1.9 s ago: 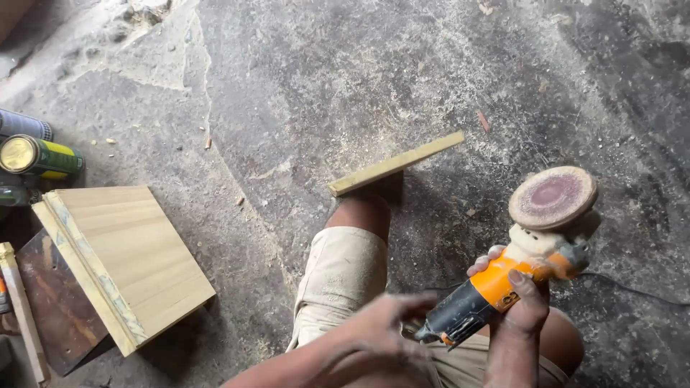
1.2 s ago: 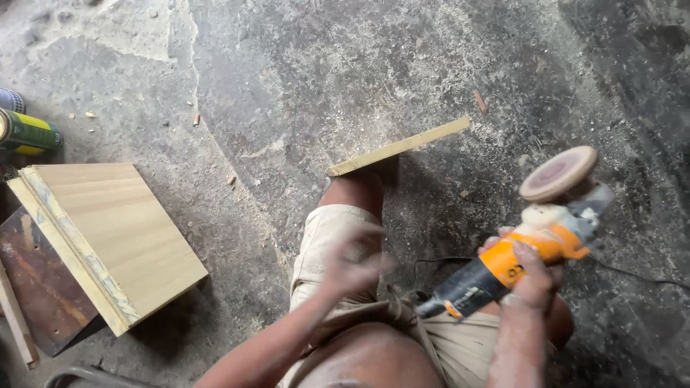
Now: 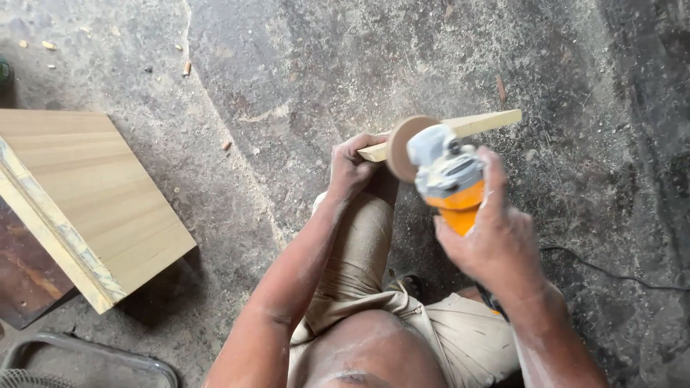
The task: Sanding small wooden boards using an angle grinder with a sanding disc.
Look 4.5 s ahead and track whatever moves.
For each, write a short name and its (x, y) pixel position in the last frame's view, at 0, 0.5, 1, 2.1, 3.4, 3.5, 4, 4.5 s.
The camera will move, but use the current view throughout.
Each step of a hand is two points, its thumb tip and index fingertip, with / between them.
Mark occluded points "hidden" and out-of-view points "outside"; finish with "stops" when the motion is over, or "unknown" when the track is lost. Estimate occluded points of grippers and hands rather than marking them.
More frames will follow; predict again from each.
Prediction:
orange and black angle grinder with sanding disc: (458, 210) (480, 210) (469, 214) (554, 194) (515, 205) (530, 199) (631, 247) (574, 280)
small light wooden board: (444, 130) (439, 134) (445, 133) (452, 135) (444, 136) (443, 136) (448, 139) (438, 145)
left hand: (386, 154)/(388, 144) (384, 151)/(387, 142) (385, 150)/(388, 142) (387, 152)/(387, 142) (388, 153)/(386, 142) (387, 154)/(385, 144) (390, 151)/(385, 143) (468, 119)/(458, 131)
right hand: (438, 219)/(479, 152) (458, 216)/(508, 155) (449, 223)/(494, 161) (529, 203)/(597, 146) (494, 212)/(548, 150) (507, 208)/(569, 147) (603, 234)/outside (558, 273)/(620, 253)

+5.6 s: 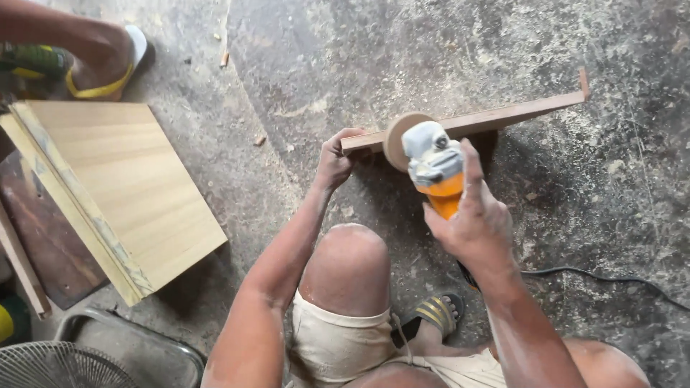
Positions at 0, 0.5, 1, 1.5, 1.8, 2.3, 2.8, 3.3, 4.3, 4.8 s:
orange and black angle grinder with sanding disc: (445, 196) (400, 187) (395, 185) (555, 162) (448, 178) (593, 166) (486, 169) (478, 167) outside outside
small light wooden board: (464, 125) (460, 127) (462, 126) (457, 133) (456, 130) (460, 136) (454, 129) (453, 124) (480, 138) (521, 137)
left hand: (377, 152)/(372, 137) (363, 152)/(370, 146) (364, 152)/(366, 144) (373, 155)/(371, 143) (371, 156)/(370, 142) (369, 158)/(371, 148) (368, 156)/(364, 143) (367, 153)/(362, 143) (514, 114)/(505, 117) (448, 162)/(455, 151)
right hand: (433, 206)/(468, 143) (403, 204)/(409, 137) (396, 204)/(405, 137) (540, 177)/(602, 117) (445, 196)/(473, 131) (573, 185)/(652, 124) (476, 188)/(517, 124) (474, 191)/(498, 134) outside (687, 339)/outside

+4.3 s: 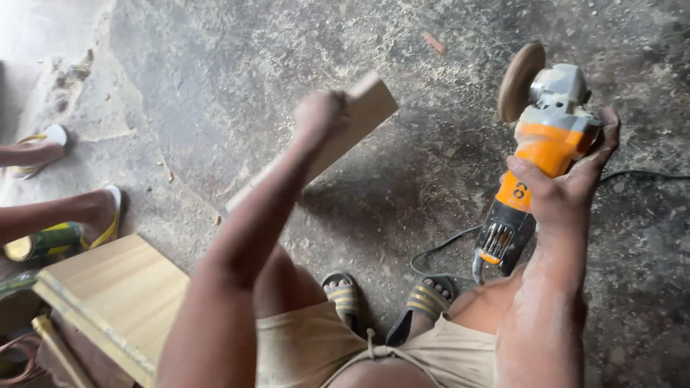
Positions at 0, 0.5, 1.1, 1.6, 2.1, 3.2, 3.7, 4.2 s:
orange and black angle grinder with sanding disc: (541, 162) (444, 218) (296, 239) (302, 238) (338, 211) (283, 231) (379, 171) (286, 224)
small light wooden board: (329, 140) (310, 130) (322, 154) (319, 152) (315, 161) (321, 149) (317, 154) (324, 149)
left hand: (337, 111)/(340, 115) (275, 176)/(272, 166) (292, 200)/(288, 187) (291, 210)/(287, 185) (289, 203)/(283, 183) (279, 203)/(284, 198) (287, 195)/(281, 185) (281, 205)/(280, 208)
right hand: (516, 161)/(604, 112) (420, 225)/(479, 129) (299, 259)/(271, 177) (299, 252)/(285, 176) (332, 231)/(331, 140) (290, 239)/(262, 170) (371, 194)/(378, 96) (299, 237)/(260, 170)

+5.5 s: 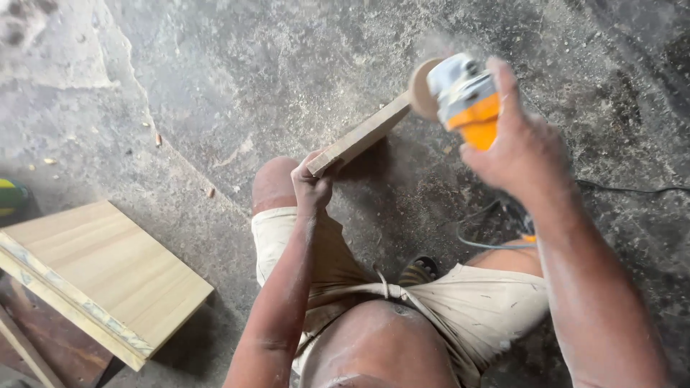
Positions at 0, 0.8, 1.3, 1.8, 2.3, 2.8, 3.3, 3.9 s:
orange and black angle grinder with sanding disc: (479, 125) (560, 168) (557, 190) (555, 210) (545, 186) (530, 187) (471, 192) (404, 211)
small light wooden board: (372, 130) (322, 139) (339, 156) (336, 156) (350, 156) (384, 110) (387, 115) (404, 141)
left hand: (341, 161)/(336, 152) (357, 164)/(374, 144) (372, 174)/(371, 123) (342, 157)/(340, 106) (358, 147)/(355, 152) (358, 126)/(354, 106) (320, 156)/(307, 138) (349, 198)/(350, 174)
right hand: (471, 150)/(502, 61) (550, 159)/(609, 138) unknown

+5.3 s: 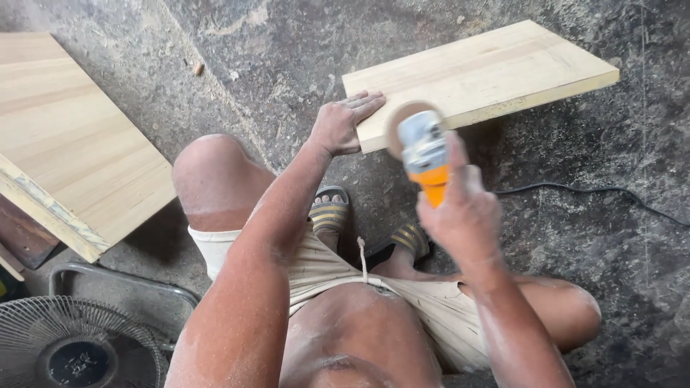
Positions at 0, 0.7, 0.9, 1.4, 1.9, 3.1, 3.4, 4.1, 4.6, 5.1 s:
orange and black angle grinder with sanding disc: (432, 183) (521, 165) (438, 179) (516, 171) (439, 185) (550, 164) (630, 141) (638, 147) (529, 163) (658, 136)
right hand: (427, 197)/(451, 133) (497, 175)/(562, 116) (432, 187)/(462, 129) (499, 181)/(550, 119) (434, 195)/(458, 136) (531, 175)/(602, 119) (593, 153)/outside (607, 159)/outside (520, 173)/(572, 116) (622, 150)/outside

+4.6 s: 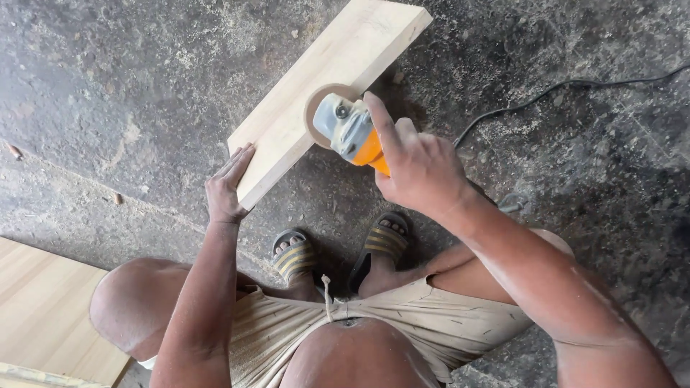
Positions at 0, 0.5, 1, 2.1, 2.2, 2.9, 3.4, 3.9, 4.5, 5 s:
orange and black angle grinder with sanding disc: (373, 152) (481, 57) (318, 201) (317, 219) (343, 194) (538, 77) (240, 217) (230, 203) (347, 80) (512, 7)
small light wooden board: (320, 92) (324, 91) (328, 90) (327, 108) (329, 109) (308, 71) (281, 49) (279, 49) (275, 58) (282, 56)
left hand: (263, 183)/(253, 148) (261, 183)/(252, 149) (268, 186)/(256, 152) (281, 193)/(258, 155) (281, 193)/(259, 156) (239, 163)/(231, 144) (225, 145)/(210, 131) (219, 144)/(209, 136) (214, 143)/(204, 128) (215, 143)/(203, 129)
right hand: (381, 161)/(373, 95) (464, 86)/outside (324, 214)/(309, 149) (332, 235)/(303, 173) (353, 214)/(327, 141) (509, 91)/outside (249, 212)/(203, 162) (250, 203)/(193, 157) (349, 97)/(343, 15) (487, 24)/outside

